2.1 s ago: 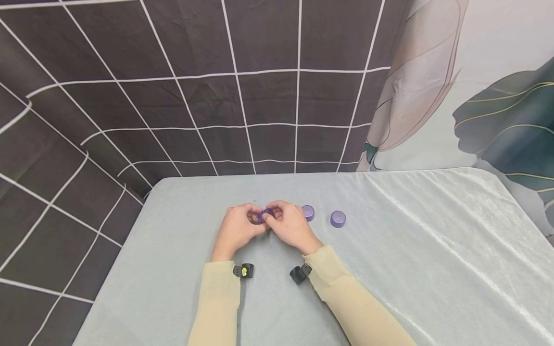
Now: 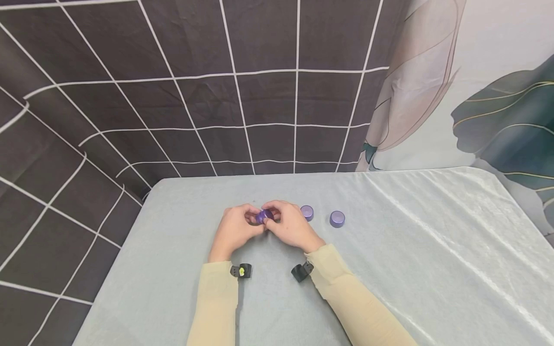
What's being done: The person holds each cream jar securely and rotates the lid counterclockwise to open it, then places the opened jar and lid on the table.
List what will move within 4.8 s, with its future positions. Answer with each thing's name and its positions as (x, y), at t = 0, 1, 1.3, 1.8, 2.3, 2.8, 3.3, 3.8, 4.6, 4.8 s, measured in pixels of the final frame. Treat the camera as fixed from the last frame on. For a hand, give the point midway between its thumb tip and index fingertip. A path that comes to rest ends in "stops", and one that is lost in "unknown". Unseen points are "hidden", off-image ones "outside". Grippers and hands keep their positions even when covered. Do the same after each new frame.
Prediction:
purple cream jar base: (260, 217) (260, 217) (260, 216) (259, 215) (258, 213) (253, 211) (249, 211) stops
left hand: (267, 221) (266, 222) (265, 220) (264, 218) (262, 216) (257, 214) (254, 214) stops

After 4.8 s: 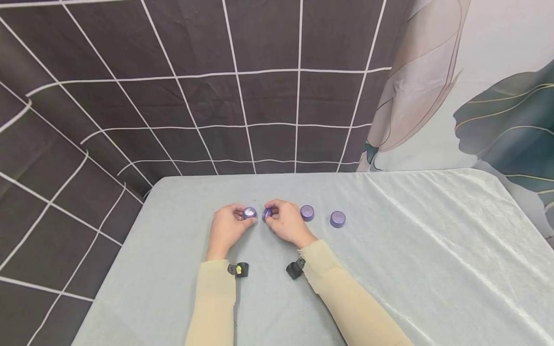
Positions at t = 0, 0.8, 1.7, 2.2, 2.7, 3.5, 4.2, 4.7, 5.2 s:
left hand: (254, 216) (254, 218) (253, 220) (254, 219) (252, 210) (261, 204) (282, 203) (297, 209) (305, 214)
right hand: (269, 213) (272, 216) (271, 216) (270, 214) (273, 210) (287, 200) (300, 197) (306, 198) (308, 201)

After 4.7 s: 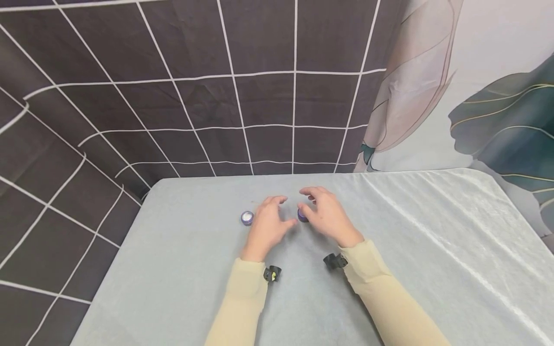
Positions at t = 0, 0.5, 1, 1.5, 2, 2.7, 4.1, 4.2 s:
left hand: (294, 210) (303, 214) (308, 216) (308, 215) (307, 214) (306, 215) (302, 211) (301, 211)

